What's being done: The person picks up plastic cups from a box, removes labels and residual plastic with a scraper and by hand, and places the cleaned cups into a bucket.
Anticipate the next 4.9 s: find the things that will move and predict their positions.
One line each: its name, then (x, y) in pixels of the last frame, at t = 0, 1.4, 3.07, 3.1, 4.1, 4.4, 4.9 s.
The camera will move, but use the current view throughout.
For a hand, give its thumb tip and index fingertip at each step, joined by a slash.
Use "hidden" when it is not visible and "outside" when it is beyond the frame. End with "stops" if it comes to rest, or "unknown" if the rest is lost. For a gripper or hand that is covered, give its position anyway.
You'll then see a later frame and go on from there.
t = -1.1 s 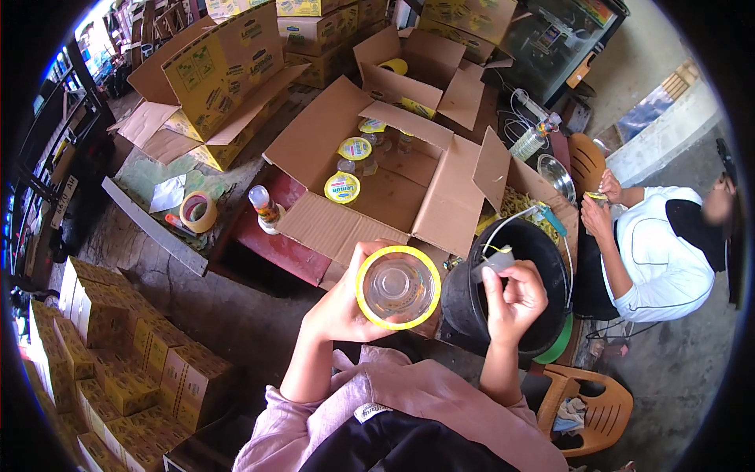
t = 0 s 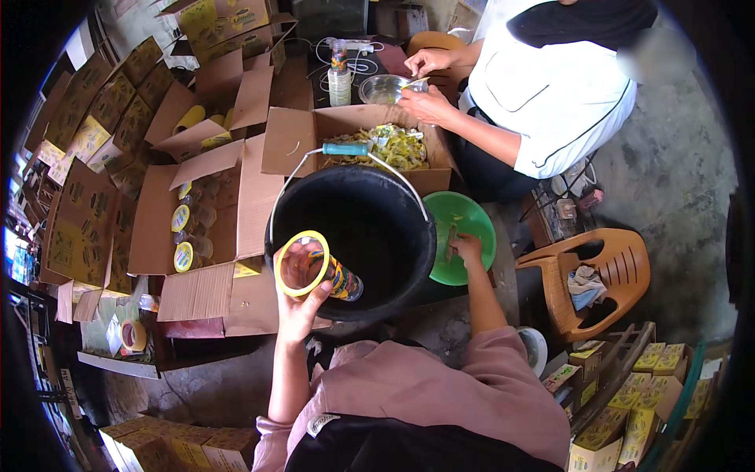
flat metal scraper blade: (451, 244) (452, 255) (491, 257) (492, 257) (439, 240) (429, 237) (455, 230)
right hand: (450, 241)/(456, 234) (451, 256)/(461, 240) (493, 253)/(494, 242) (493, 254)/(495, 242) (440, 239)/(454, 232) (435, 237)/(451, 234) (458, 226)/(457, 218)

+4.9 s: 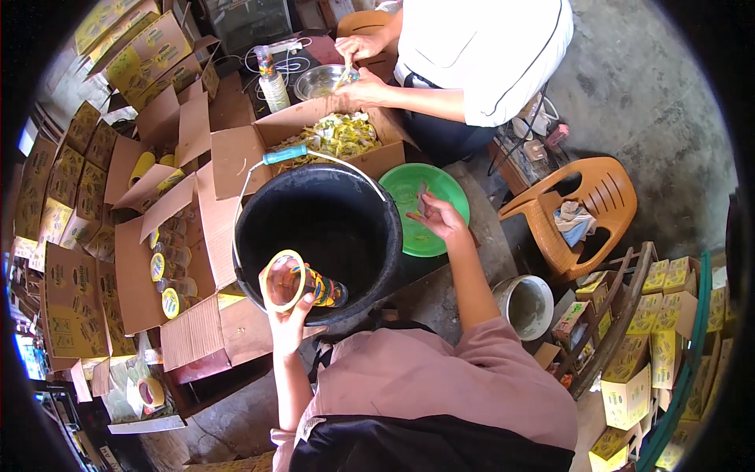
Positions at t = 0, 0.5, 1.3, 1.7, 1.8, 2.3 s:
clear plastic cup with yellow rim and colorful label: (304, 286) (307, 282) (300, 278) (266, 222) (283, 220) (203, 257)
flat metal scraper blade: (422, 201) (418, 207) (432, 245) (438, 233) (434, 231) (453, 191)
left hand: (310, 297)/(279, 259) (312, 296)/(283, 259) (326, 287)/(284, 254) (294, 236)/(298, 211) (306, 237)/(315, 224) (227, 276)/(193, 248)
right hand: (424, 196)/(422, 188) (416, 204)/(427, 197) (434, 247)/(435, 221) (440, 235)/(446, 211) (437, 233)/(443, 210) (453, 203)/(457, 189)

